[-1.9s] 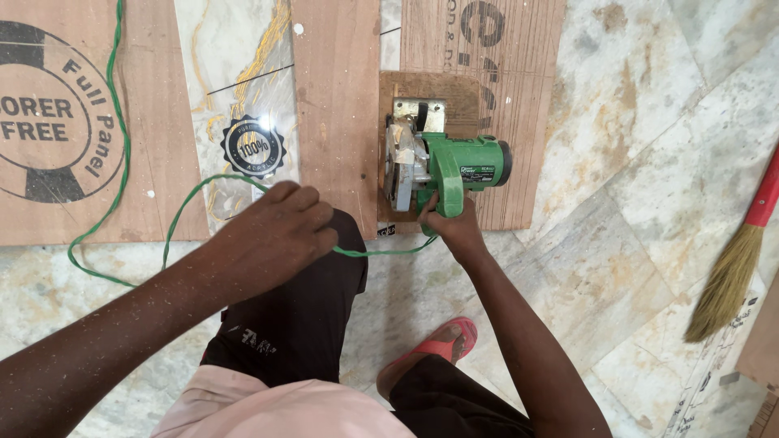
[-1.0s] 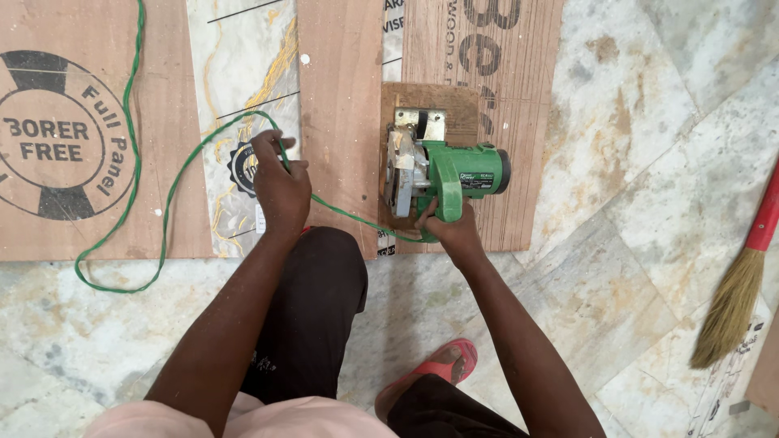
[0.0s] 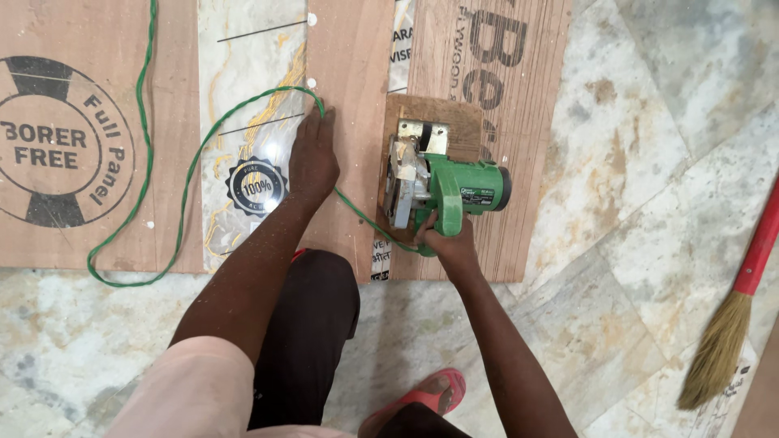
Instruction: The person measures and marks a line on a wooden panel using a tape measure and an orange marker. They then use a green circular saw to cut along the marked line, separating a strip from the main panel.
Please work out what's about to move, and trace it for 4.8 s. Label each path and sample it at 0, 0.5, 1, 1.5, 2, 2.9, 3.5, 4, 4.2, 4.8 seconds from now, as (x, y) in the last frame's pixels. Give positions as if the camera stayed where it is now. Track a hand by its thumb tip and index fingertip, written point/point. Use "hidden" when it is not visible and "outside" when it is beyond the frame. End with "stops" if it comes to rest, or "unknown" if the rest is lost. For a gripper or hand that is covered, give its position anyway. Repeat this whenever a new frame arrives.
green circular saw with wooden base: (444, 183) (442, 181) (441, 176) (445, 167) (446, 160) (447, 149) (449, 149) (448, 144) stops
left hand: (323, 146)/(329, 110) (344, 143)/(341, 108) (351, 141)/(342, 105) (351, 142)/(344, 105) stops
right hand: (425, 234)/(430, 225) (428, 231)/(429, 224) (415, 219)/(424, 224) (424, 212)/(427, 215) (421, 201)/(428, 209) (425, 194)/(432, 196) (434, 189)/(447, 175) (437, 182)/(472, 163) (436, 180)/(469, 162) (436, 174)/(471, 161)

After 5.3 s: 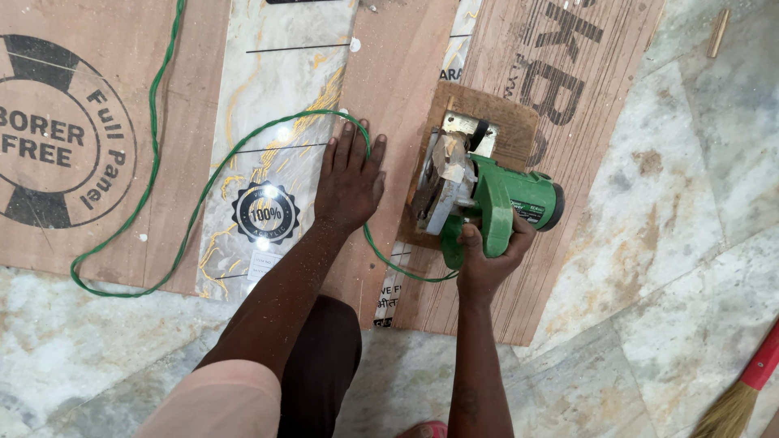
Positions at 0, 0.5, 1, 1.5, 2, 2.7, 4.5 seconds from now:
green circular saw with wooden base: (486, 187) (488, 180) (492, 165) (498, 153) (501, 144) (507, 124) (519, 89)
green twisted power cord: (248, 136) (248, 136) (248, 136) (248, 136) (248, 136) (278, 35) (245, 21)
left hand: (383, 174)/(380, 135) (382, 173)/(380, 134) (380, 171)/(377, 131) (381, 170)/(379, 130) (381, 164)/(377, 124) (364, 56)/(390, 21) unknown
right hand: (468, 226)/(505, 212) (475, 210)/(507, 201) (475, 194)/(507, 183) (480, 181)/(513, 170) (484, 170)/(518, 158) (492, 150)/(523, 137) (506, 112)/(540, 101)

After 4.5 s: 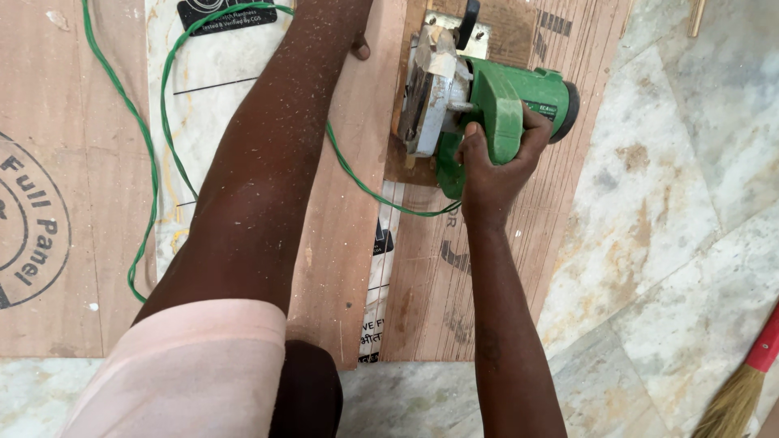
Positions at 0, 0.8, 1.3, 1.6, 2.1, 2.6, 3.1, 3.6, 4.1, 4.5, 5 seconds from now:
green circular saw with wooden base: (486, 97) (485, 68) (488, 50) (494, 55) (500, 44) (503, 16) outside outside outside outside outside
right hand: (474, 125)/(510, 109) (474, 90)/(509, 76) (477, 75)/(514, 59) (481, 80)/(519, 64) (484, 74)/(527, 56) (487, 59)/(530, 39) (496, 40)/(538, 21) (497, 25)/(539, 5) (493, 20)/outside (491, 8)/outside outside

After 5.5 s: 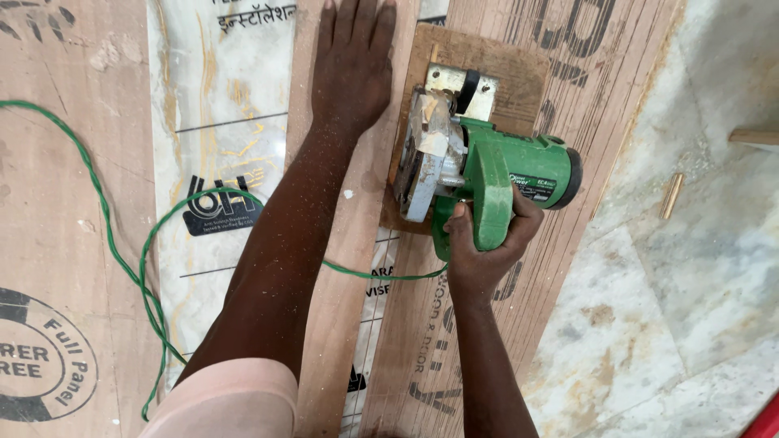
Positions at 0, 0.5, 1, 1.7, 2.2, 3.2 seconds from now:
green circular saw with wooden base: (482, 163) (487, 155) (490, 137) (495, 103) (497, 87) (500, 69)
left hand: (381, 54)/(385, 2) (386, 61)/(387, 7) (394, 65)/(389, 8) (388, 70)/(389, 14) (386, 74)/(389, 23) (384, 90)/(390, 39)
right hand: (464, 206)/(506, 191) (467, 196)/(510, 180) (470, 181)/(512, 167) (474, 149)/(518, 130) (475, 133)/(519, 114) (473, 118)/(520, 96)

